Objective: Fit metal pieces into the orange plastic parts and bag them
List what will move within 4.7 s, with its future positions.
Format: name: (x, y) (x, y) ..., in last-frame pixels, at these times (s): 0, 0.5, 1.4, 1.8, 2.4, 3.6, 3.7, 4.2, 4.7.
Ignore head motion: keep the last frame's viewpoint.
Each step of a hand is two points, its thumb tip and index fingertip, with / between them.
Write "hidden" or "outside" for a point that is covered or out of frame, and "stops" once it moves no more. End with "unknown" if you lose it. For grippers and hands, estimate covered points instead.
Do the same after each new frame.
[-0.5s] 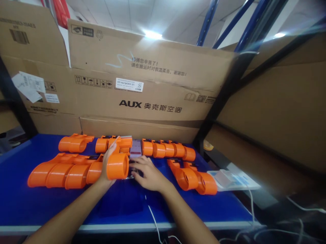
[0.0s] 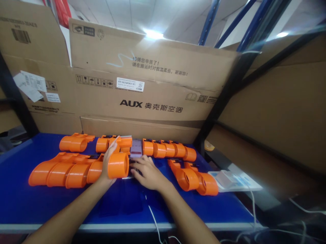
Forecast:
orange plastic tape dispenser: hidden (123, 165) (136, 177) (135, 178) (131, 179) (132, 180) stops
shiny curved metal plate: hidden hidden (142, 150) (140, 151) (135, 151) stops
small blue plastic cap: hidden hidden hidden hidden hidden (150, 157) (150, 158) (147, 157) (143, 159)
right hand: (132, 171)/(128, 168) (133, 170)/(132, 170) (147, 154)/(147, 148) (146, 155)/(145, 150) (147, 161)/(146, 160) (149, 156)/(144, 148) (149, 157)/(144, 147) (147, 157)/(147, 153) (142, 160)/(145, 164)

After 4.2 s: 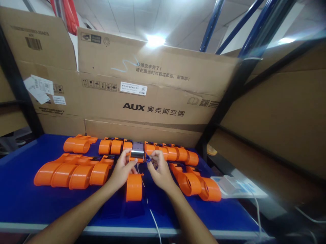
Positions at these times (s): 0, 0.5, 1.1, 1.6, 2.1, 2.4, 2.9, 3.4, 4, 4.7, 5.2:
orange plastic tape dispenser: (134, 182) (136, 183) (134, 179) (137, 186) (133, 185) (132, 180) (132, 181) (132, 180) (137, 180) (148, 172) (145, 169)
small blue plastic cap: (149, 160) (145, 162) (146, 162) (143, 160) (138, 158) (136, 153) (136, 155) (135, 153) (136, 156) hidden hidden
translucent blue plastic guard: hidden hidden hidden hidden hidden hidden hidden (149, 172) (146, 159) (145, 157) (149, 160)
left hand: (138, 158)/(134, 151) (139, 159)/(135, 152) (137, 155)/(133, 147) (145, 168)/(145, 154) (140, 160)/(142, 155) (136, 156)/(140, 155) (137, 156)/(140, 154) (136, 155)/(139, 154) (138, 157)/(140, 154) (139, 162)/(136, 151) (138, 163)/(134, 148)
right hand: (149, 159)/(149, 156) (144, 163)/(147, 166) (150, 157)/(151, 156) (147, 159)/(149, 154) (151, 154)/(148, 154) (149, 157)/(147, 167) (150, 160)/(150, 164) (154, 167)/(154, 168) (148, 157)/(147, 154) (148, 161)/(148, 154) (146, 164)/(146, 153)

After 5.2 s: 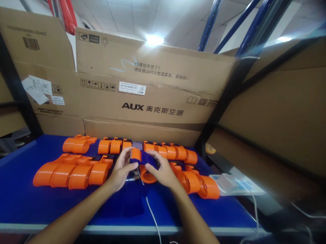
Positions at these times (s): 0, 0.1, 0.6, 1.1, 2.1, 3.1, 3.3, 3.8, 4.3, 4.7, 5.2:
orange plastic tape dispenser: (145, 169) (143, 167) (136, 162) (135, 161) (141, 160) (94, 137) (94, 143) (94, 146) stops
orange plastic tape dispenser: (82, 145) (82, 145) (82, 145) (82, 145) (82, 145) hidden hidden hidden (81, 144) (83, 139) (126, 153)
translucent blue plastic guard: (148, 159) (149, 161) (146, 164) (146, 163) (150, 150) hidden hidden hidden hidden hidden hidden
left hand: (138, 162)/(134, 148) (138, 162)/(134, 147) (139, 160)/(133, 151) (137, 159)/(132, 147) (136, 173)/(143, 163) (91, 144)/(100, 130) (91, 151)/(102, 136) (90, 152)/(102, 138) (81, 147)/(90, 136) (84, 143)/(89, 131) (120, 163)/(136, 150)
right hand: (145, 164)/(146, 153) (144, 167)/(146, 153) (141, 170)/(144, 153) (141, 170)/(144, 152) unknown

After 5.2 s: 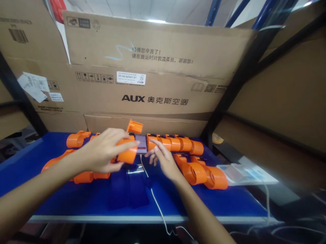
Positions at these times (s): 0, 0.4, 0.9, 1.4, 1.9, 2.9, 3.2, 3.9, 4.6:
orange plastic tape dispenser: (127, 147) (158, 166) (138, 159) (133, 157) (132, 158) (138, 165) (138, 166) (138, 170) (138, 172)
thin metal blade: hidden hidden hidden hidden (148, 153) (153, 144) (153, 145) (153, 145) (149, 144)
left hand: (122, 157)/(138, 144) (154, 182)/(164, 154) (137, 146)/(136, 137) (132, 143)/(131, 136) (131, 142)/(129, 135) (137, 147)/(134, 138) unknown
right hand: (155, 146)/(150, 141) (165, 139)/(163, 147) (149, 152)/(148, 158) (143, 167)/(143, 167) (152, 154)/(153, 155) (158, 143)/(157, 147) (160, 142)/(157, 145) (159, 143)/(155, 146) (157, 145)/(155, 146)

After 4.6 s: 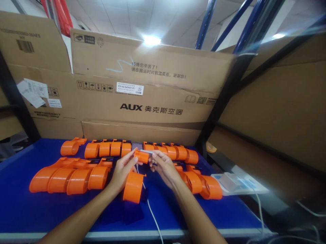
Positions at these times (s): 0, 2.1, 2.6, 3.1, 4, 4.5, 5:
orange plastic tape dispenser: (134, 182) hidden (126, 172) (128, 175) (135, 180) (138, 184) (135, 183)
thin metal blade: (146, 152) hidden (134, 143) (135, 145) hidden hidden hidden
right hand: (153, 153)/(151, 154) (132, 179)/(132, 183) (131, 182)/(130, 182) (130, 180)/(129, 180) (150, 156)/(149, 149) (146, 158)/(145, 151) (154, 156)/(154, 162)

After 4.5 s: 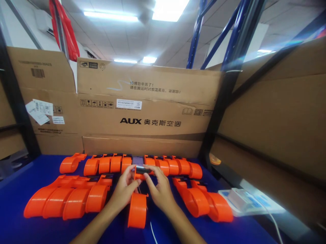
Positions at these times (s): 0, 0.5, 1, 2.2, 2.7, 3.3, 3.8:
right hand: (146, 173)/(144, 166) (155, 171)/(155, 178) (153, 186)/(151, 183) (149, 171)/(153, 172) (146, 177)/(148, 179) (144, 178)/(147, 181) (149, 174)/(149, 171)

